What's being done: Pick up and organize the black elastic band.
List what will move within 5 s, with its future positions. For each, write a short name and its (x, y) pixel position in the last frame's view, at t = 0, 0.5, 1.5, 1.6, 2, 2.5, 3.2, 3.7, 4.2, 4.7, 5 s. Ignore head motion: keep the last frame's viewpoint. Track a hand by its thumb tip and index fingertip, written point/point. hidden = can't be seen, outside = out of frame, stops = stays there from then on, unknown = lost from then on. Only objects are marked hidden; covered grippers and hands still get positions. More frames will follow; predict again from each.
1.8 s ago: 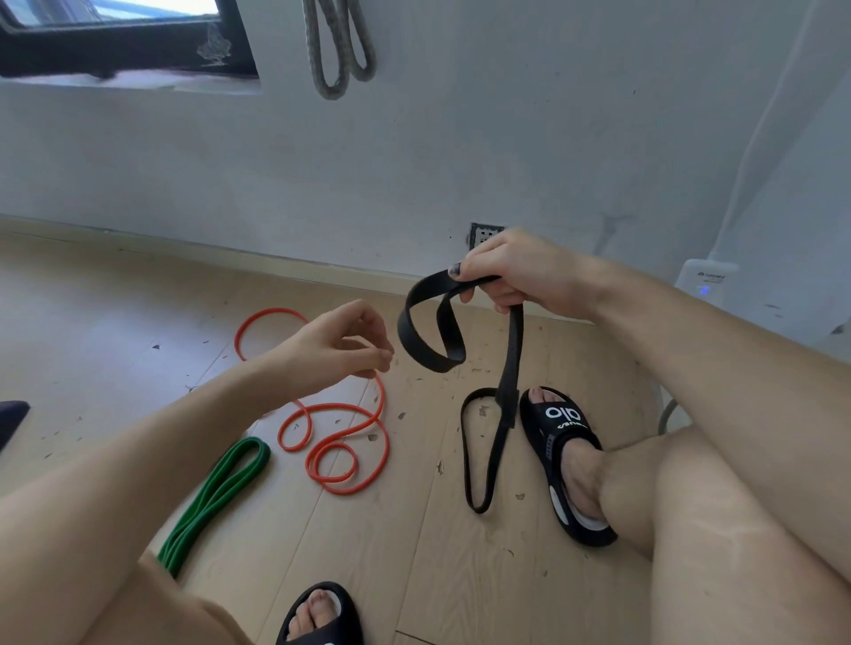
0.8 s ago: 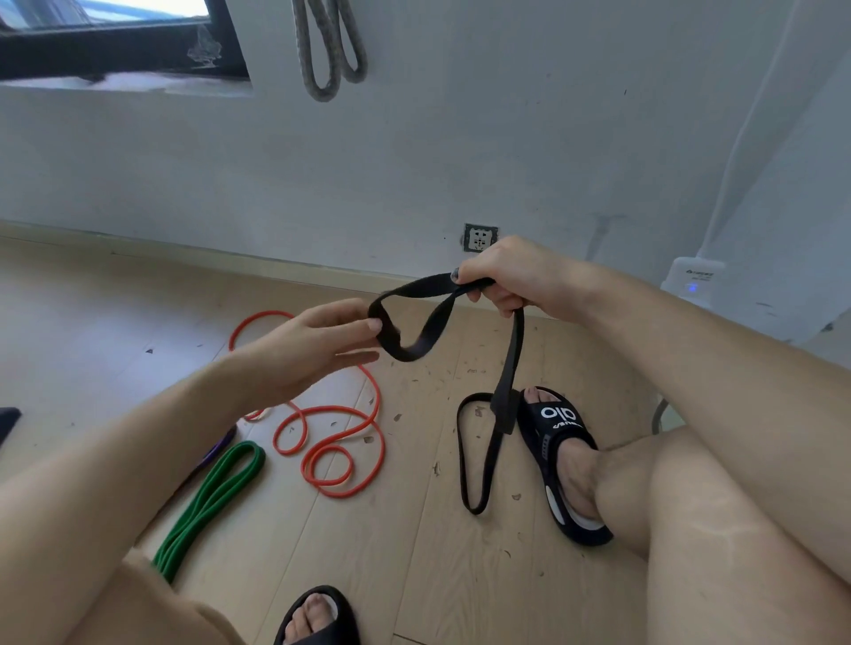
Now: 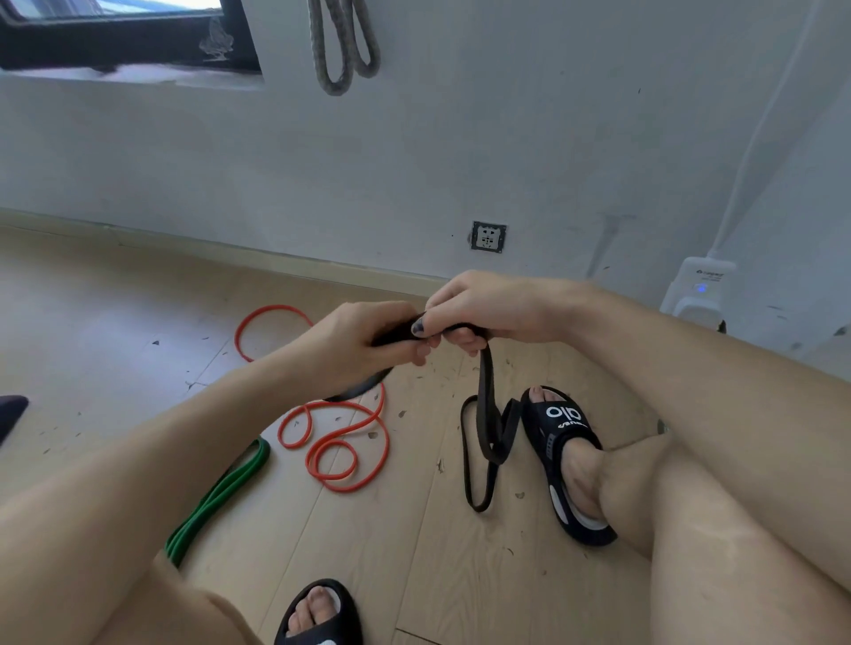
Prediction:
black elastic band: (487, 379) (453, 302) (435, 289) (433, 280) (427, 263) (426, 287) (429, 264) (430, 272) (420, 286) (414, 289) (407, 298)
left hand: (427, 346)/(428, 344) (339, 330)/(339, 346) (370, 283)/(367, 283) (361, 292)/(357, 297) (420, 336)/(409, 306) (397, 289)/(397, 288) (435, 344)/(431, 313) (415, 307)/(408, 308) (390, 341)/(388, 342) (425, 344)/(413, 331) (444, 359)/(431, 334)
right hand: (419, 333)/(435, 344) (469, 325)/(475, 312) (453, 326)/(451, 302) (458, 306)/(455, 287) (420, 277)/(418, 264) (436, 327)/(432, 300) (436, 292)/(413, 258) (442, 292)/(427, 262) (438, 305)/(421, 270) (425, 271)/(423, 261) (410, 278)/(411, 271)

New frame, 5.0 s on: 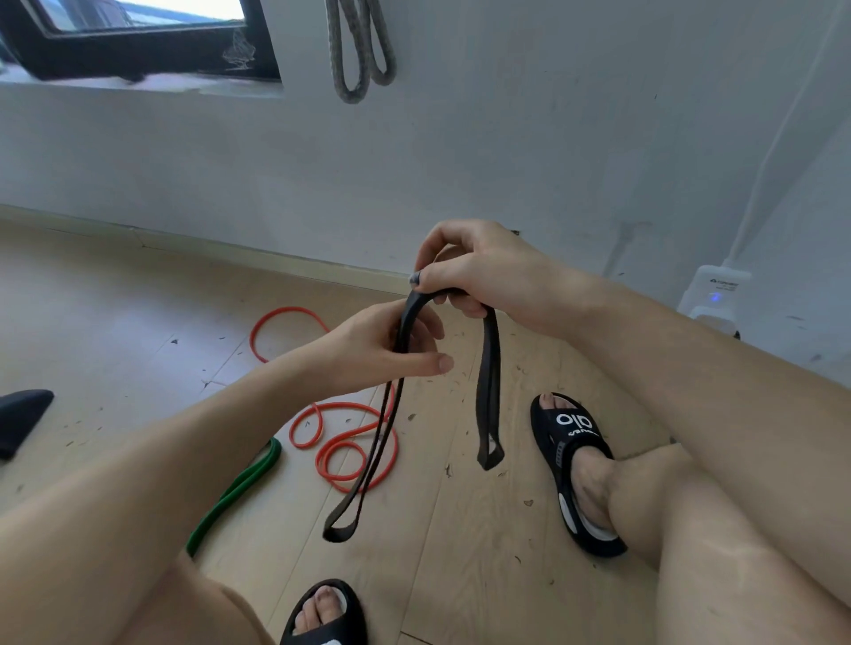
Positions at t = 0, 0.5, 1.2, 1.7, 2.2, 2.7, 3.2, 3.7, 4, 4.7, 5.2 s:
black elastic band: (418, 302) (413, 288) (451, 317) (431, 316) (433, 333) (429, 329) (433, 320) (417, 325) (387, 354) (342, 379) (266, 462)
left hand: (453, 363)/(440, 338) (461, 345)/(467, 323) (463, 343)/(449, 316) (457, 336)/(450, 340) (464, 356)/(451, 344) (453, 338)/(452, 345) (444, 337)/(434, 347) (415, 354)/(409, 356) (380, 389)/(369, 385) (298, 403)/(276, 406) (180, 543)/(166, 542)
right hand: (420, 283)/(422, 276) (408, 264)/(420, 259) (420, 230)/(428, 228) (437, 216)/(455, 206) (439, 190)/(452, 191) (487, 192)/(488, 193) (513, 229)/(505, 226) (382, 329)/(396, 321) (398, 327)/(406, 314) (436, 365)/(435, 370) (374, 404)/(374, 413)

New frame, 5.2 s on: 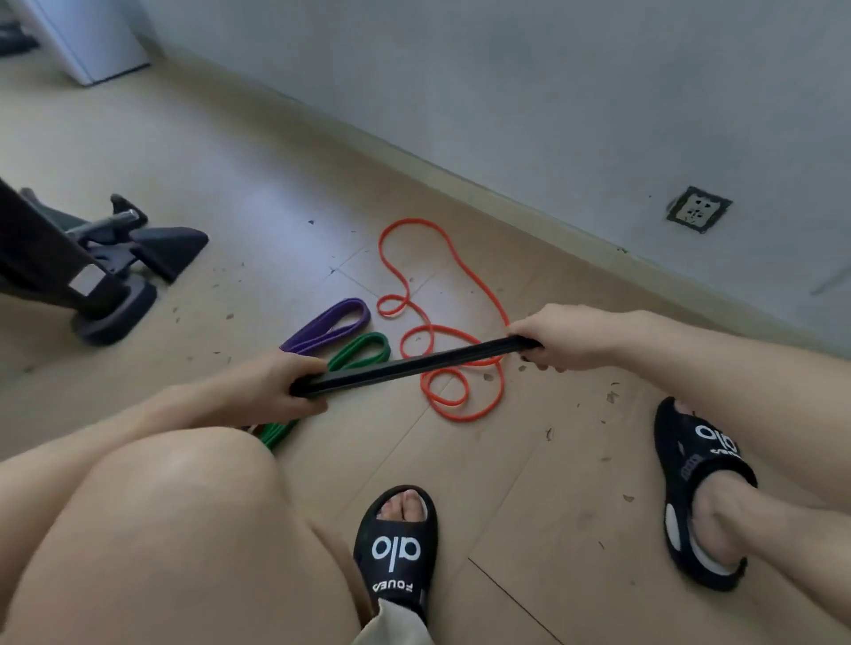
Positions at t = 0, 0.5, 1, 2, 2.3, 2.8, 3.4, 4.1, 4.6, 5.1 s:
black elastic band: (412, 366) (329, 446) (314, 455) (303, 466) (303, 468) (298, 468) (301, 477) (297, 470) (305, 456) (305, 462)
left hand: (321, 409)/(313, 404) (293, 503)/(265, 513) (269, 522)/(249, 501) (243, 571)/(223, 538) (246, 568)/(227, 542) (225, 563)/(220, 567) (225, 584)/(214, 592) (201, 630)/(198, 618) (252, 568)/(223, 529) (264, 563)/(236, 522)
right hand: (531, 346)/(529, 356) (406, 400)/(406, 404) (382, 409)/(370, 405) (374, 423)/(362, 408) (375, 408)/(368, 409) (380, 421)/(369, 426) (390, 422)/(370, 424) (394, 423)/(372, 425) (379, 431)/(357, 408) (372, 434)/(355, 407)

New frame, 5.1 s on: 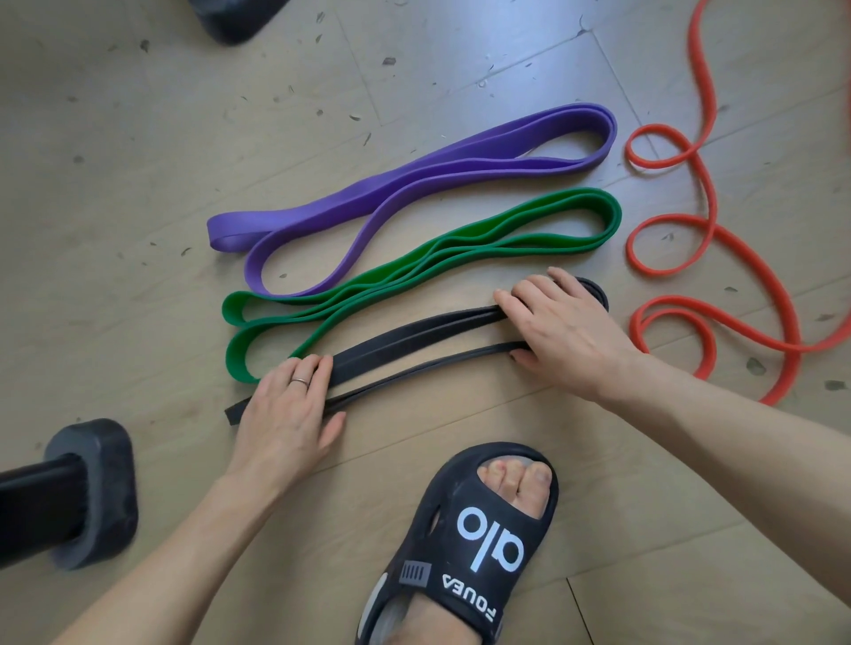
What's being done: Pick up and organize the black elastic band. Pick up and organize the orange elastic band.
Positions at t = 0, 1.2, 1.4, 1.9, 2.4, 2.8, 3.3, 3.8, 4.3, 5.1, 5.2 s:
black elastic band: (415, 346) (417, 363) (415, 364) (446, 355) (454, 383) hidden hidden hidden hidden hidden hidden
orange elastic band: (718, 229) (718, 229) (718, 229) (718, 229) (744, 245) (785, 263) outside hidden hidden hidden hidden
left hand: (331, 424)/(315, 365) (321, 431)/(301, 409) (302, 442)/(285, 409) (389, 422)/(374, 357) (532, 383)/(544, 298) (722, 401)/(766, 297) unknown
right hand: (518, 353)/(511, 301) (525, 345)/(524, 315) (526, 360)/(523, 308) (533, 384)/(516, 292) (660, 340)/(656, 322) (813, 373)/(797, 353) unknown

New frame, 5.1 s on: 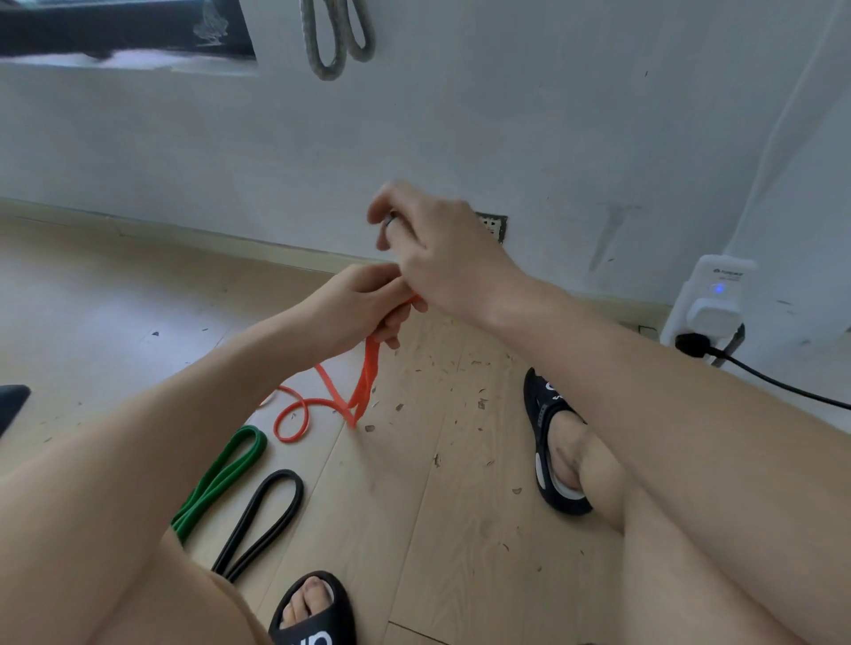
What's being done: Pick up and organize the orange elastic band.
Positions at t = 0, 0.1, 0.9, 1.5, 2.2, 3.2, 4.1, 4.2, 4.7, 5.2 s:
orange elastic band: (367, 366) (374, 366) (345, 359) (359, 346) (386, 349) (379, 323) (412, 290) (425, 282) (436, 289) (435, 280)
left hand: (409, 279)/(411, 314) (401, 282)/(410, 306) (411, 273)/(398, 313) (398, 274)/(395, 321) (417, 271)/(431, 309) (418, 269)/(409, 315) (396, 279)/(396, 325) (395, 285)/(394, 327) (420, 270)/(424, 312) (403, 281)/(398, 326)
right hand: (398, 218)/(378, 224) (380, 244)/(377, 268) (471, 239)/(485, 260) (397, 237)/(409, 243) (405, 239)/(413, 277) (401, 241)/(416, 268) (421, 239)/(435, 256) (438, 236)/(450, 251) (402, 237)/(416, 288) (441, 230)/(453, 262)

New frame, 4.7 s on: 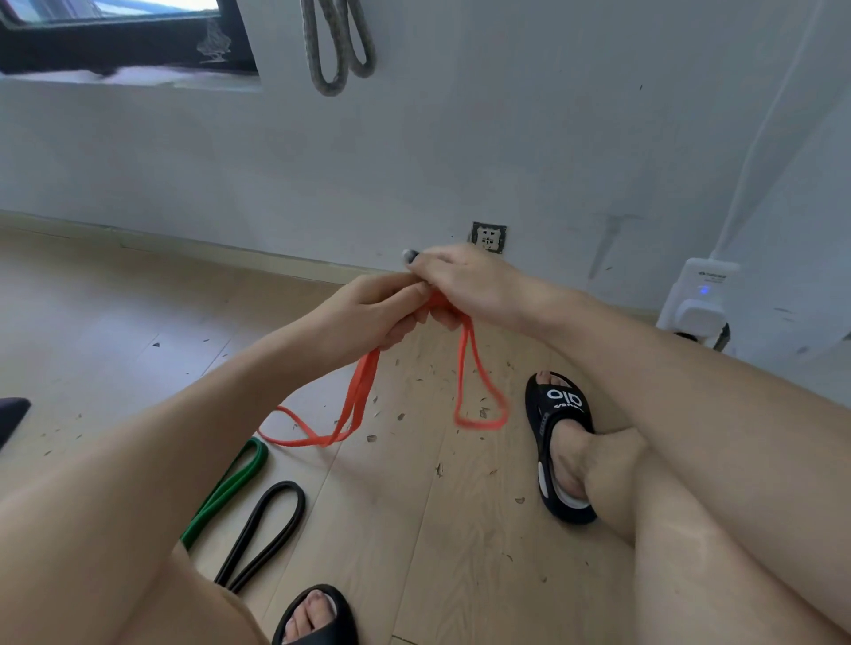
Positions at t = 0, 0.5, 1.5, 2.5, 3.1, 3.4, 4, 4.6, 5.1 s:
orange elastic band: (439, 301) (438, 291) (433, 304) (473, 309) (498, 325) (499, 328) (521, 330) (487, 333) (480, 328)
left hand: (423, 283)/(428, 324) (407, 293)/(402, 338) (417, 288)/(410, 336) (414, 285)/(401, 331) (389, 277)/(380, 322) (376, 293)/(368, 341) (373, 322)/(374, 376) (410, 293)/(409, 306) (374, 368)/(374, 358)
right hand: (405, 250)/(419, 300) (444, 242)/(456, 274) (407, 273)/(439, 304) (423, 251)/(435, 303) (424, 251)/(439, 311) (425, 260)/(465, 284) (444, 250)/(482, 270) (418, 313)/(434, 324) (431, 302)/(427, 309)

